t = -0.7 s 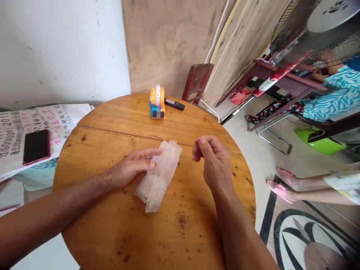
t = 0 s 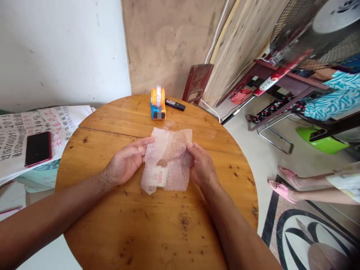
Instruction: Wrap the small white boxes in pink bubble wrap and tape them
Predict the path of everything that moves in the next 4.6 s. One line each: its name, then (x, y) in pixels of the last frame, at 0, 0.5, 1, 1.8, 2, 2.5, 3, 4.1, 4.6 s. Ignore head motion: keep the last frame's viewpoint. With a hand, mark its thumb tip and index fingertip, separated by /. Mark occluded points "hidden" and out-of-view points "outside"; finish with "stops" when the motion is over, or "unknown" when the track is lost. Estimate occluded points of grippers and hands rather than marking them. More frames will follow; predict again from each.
small white box with red logo: (160, 177) (160, 177) (160, 177) (160, 177) (160, 177) (160, 177) (156, 171) (215, 165) (214, 164)
pink bubble wrap sheet: (168, 160) (165, 157) (160, 154) (158, 166) (155, 170) (156, 169) (153, 170) (156, 173) (156, 173)
left hand: (146, 148)/(157, 142) (153, 157)/(149, 147) (137, 143)/(137, 140) (138, 207)/(152, 204) (151, 178)/(154, 175) (155, 182)/(158, 140) (158, 185)/(158, 141) (155, 196)/(161, 152) (152, 194)/(160, 151)
right hand: (186, 144)/(189, 152) (184, 143)/(185, 150) (185, 144)/(187, 143) (185, 145)/(186, 141) (185, 146)/(185, 141) (183, 148)/(187, 139) (156, 182)/(149, 158) (171, 192)/(167, 156) (197, 169)/(200, 146)

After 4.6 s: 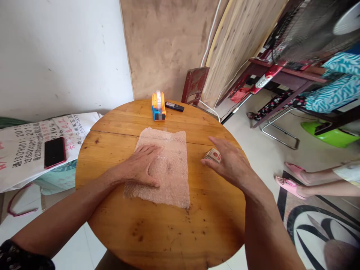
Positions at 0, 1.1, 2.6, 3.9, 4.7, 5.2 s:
small white box with red logo: (213, 157) (161, 163) (160, 164) (163, 164) stops
pink bubble wrap sheet: (161, 168) (160, 168) (160, 169) (163, 159) (162, 153) (162, 154)
left hand: (158, 186)/(164, 149) (149, 162)/(160, 144) (148, 160)/(158, 141) (154, 175)/(155, 177) (161, 160)/(157, 164) (162, 161)/(159, 161)
right hand: (198, 162)/(199, 141) (165, 172)/(160, 155) (165, 173)/(161, 153) (165, 172)/(160, 157) (170, 162)/(173, 164) (172, 160)/(175, 164)

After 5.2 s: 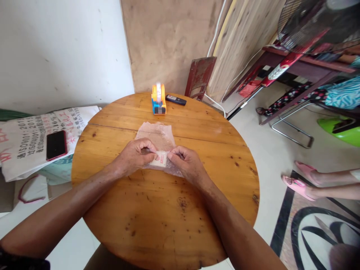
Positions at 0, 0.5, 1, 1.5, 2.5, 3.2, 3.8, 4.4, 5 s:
pink bubble wrap sheet: (158, 149) (160, 149) (160, 146) (160, 145) (159, 146) (164, 144) (169, 143) (172, 150) (170, 148)
left hand: (158, 156)/(155, 156) (159, 156)/(155, 153) (160, 155)/(156, 152) (160, 154)/(157, 152) (138, 156)/(131, 151) (151, 152)/(147, 152) (157, 159)/(157, 156) (158, 157)/(161, 157) (159, 158)/(164, 159)
right hand: (169, 155)/(172, 159) (171, 155)/(173, 153) (166, 157)/(164, 151) (159, 164)/(159, 156) (160, 163)/(155, 157) (162, 163)/(155, 157) (170, 167)/(159, 161) (191, 161)/(195, 152) (178, 160)/(184, 146)

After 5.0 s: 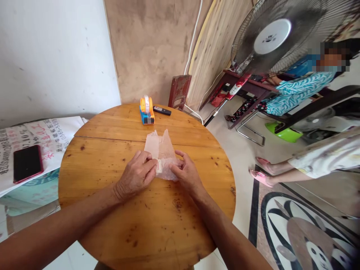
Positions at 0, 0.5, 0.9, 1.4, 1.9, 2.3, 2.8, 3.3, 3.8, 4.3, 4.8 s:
pink bubble wrap sheet: (162, 155) (164, 157) (163, 158) (164, 158) (159, 155) (159, 155) (158, 153) (159, 157) (160, 154) (159, 154) (158, 161)
left hand: (154, 165)/(158, 166) (158, 167)/(161, 166) (158, 167)/(161, 166) (158, 167)/(161, 169) (156, 167)/(161, 162) (155, 170)/(158, 156) (158, 169)/(158, 167) (154, 173)/(157, 168) (155, 173)/(159, 169) (155, 173)/(159, 168) (153, 171)/(153, 165)
right hand: (170, 165)/(174, 152) (172, 165)/(174, 154) (166, 163)/(171, 152) (166, 162)/(169, 152) (163, 159)/(167, 149) (165, 166)/(167, 150) (165, 167)/(163, 150) (163, 148)/(167, 143) (159, 141)/(160, 141) (157, 138)/(161, 142) (158, 155)/(156, 158)

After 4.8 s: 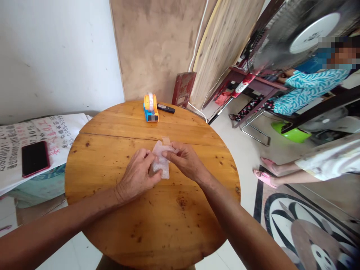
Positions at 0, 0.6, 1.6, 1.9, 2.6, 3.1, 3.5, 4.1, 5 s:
small white box with red logo: hidden hidden (158, 168) (158, 168) (157, 165) (156, 165) (157, 161) (157, 162) (156, 156)
pink bubble wrap sheet: (162, 159) (161, 173) (158, 160) (158, 160) (157, 159) (156, 159) (157, 158) stops
left hand: (157, 169)/(157, 163) (155, 170)/(160, 161) (155, 155)/(153, 160) (156, 155)/(155, 157) (157, 151)/(156, 153) (157, 149)/(159, 153) (158, 159)/(162, 153) (157, 161)/(160, 155) (156, 154)/(158, 149)
right hand: (162, 153)/(161, 156) (164, 179)/(155, 171) (161, 152)/(162, 151) (162, 148)/(161, 144) (158, 168)/(159, 153) (156, 163)/(154, 155) (159, 158)/(167, 139) (167, 151)/(159, 145) (159, 144)/(155, 146)

